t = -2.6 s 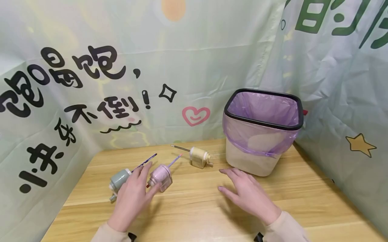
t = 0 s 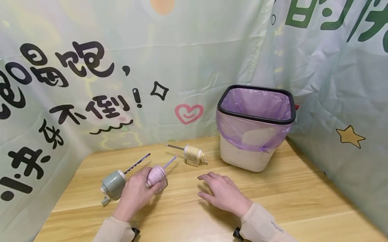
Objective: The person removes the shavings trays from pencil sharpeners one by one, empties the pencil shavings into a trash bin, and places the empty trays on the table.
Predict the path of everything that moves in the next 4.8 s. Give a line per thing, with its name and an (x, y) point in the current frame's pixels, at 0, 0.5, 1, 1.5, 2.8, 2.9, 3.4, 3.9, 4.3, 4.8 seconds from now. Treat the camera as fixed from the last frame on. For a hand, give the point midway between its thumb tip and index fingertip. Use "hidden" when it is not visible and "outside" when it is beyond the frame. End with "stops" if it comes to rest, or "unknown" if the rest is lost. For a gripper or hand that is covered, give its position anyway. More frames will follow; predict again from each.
purple pencil sharpener with pencil: (156, 177) (161, 177) (165, 178) (169, 179) (177, 185) (178, 185) (179, 186) (181, 187) stops
clear plastic shavings tray: (163, 186) (168, 185) (173, 186) (178, 187) (188, 193) (189, 193) (189, 195) (190, 196) stops
left hand: (160, 178) (166, 177) (169, 178) (173, 180) (183, 184) (183, 185) (185, 186) (186, 187) stops
right hand: (202, 187) (202, 185) (203, 184) (203, 183) (198, 186) (197, 187) (194, 189) (194, 190) stops

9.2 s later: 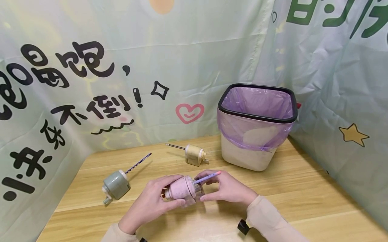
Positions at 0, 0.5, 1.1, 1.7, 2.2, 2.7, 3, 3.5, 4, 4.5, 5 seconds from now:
purple pencil sharpener with pencil: (181, 190) (179, 188) (176, 187) (172, 185) (169, 186) (169, 186) (168, 185) (168, 185) (168, 185) (169, 185) (173, 195)
clear plastic shavings tray: (198, 192) (198, 191) (199, 190) (201, 188) (203, 187) (205, 185) (205, 183) (206, 183) (207, 181) (209, 175) (214, 173)
left hand: (188, 190) (185, 189) (182, 187) (178, 186) (176, 186) (174, 187) (174, 186) (173, 187) (174, 187) (174, 187) (176, 171)
right hand: (200, 189) (202, 187) (205, 187) (208, 187) (210, 186) (211, 184) (212, 183) (213, 183) (214, 181) (217, 175) (223, 172)

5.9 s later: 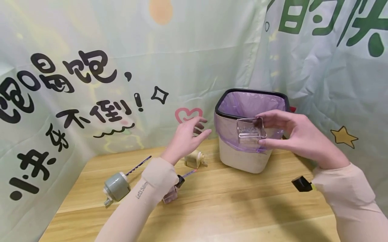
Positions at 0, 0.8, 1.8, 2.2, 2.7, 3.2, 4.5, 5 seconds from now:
clear plastic shavings tray: (250, 131) (268, 101) (265, 96) (262, 96) (263, 95) (264, 97) (263, 99) (260, 98)
left hand: (213, 126) (224, 110) stops
right hand: (261, 131) (279, 100) (271, 93) (268, 95) (268, 95) (268, 96) (266, 98) (265, 99)

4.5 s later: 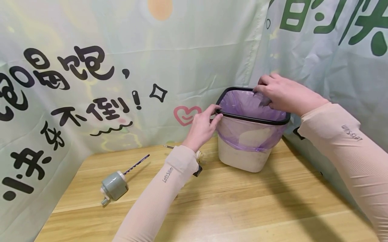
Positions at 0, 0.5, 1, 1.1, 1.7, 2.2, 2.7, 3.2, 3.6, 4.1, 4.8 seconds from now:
clear plastic shavings tray: (264, 98) (261, 97) (261, 98) (261, 99) (264, 99) (266, 95) (265, 92) (258, 95) (251, 100) (245, 106) (233, 116)
left hand: (226, 111) (225, 111) (225, 111) (225, 111) (225, 110) (225, 110) (222, 111) (215, 113) (209, 113) (204, 114) (194, 119)
right hand: (267, 97) (265, 98) (265, 97) (264, 97) (267, 98) (272, 96) (273, 91) (267, 97) (259, 101) (253, 107) (243, 118)

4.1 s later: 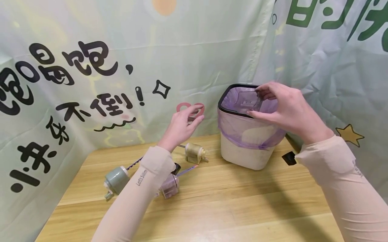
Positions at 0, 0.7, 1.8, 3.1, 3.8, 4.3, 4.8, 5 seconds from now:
clear plastic shavings tray: (249, 103) (237, 114) (227, 122) (214, 146) (208, 158) (205, 168) (204, 171) (203, 175)
left hand: (207, 111) (197, 116) (182, 126) (174, 143) (169, 147) (161, 150) (155, 155) (154, 157)
right hand: (257, 104) (247, 115) (237, 124) (221, 147) (215, 160) (212, 169) (211, 173) (210, 175)

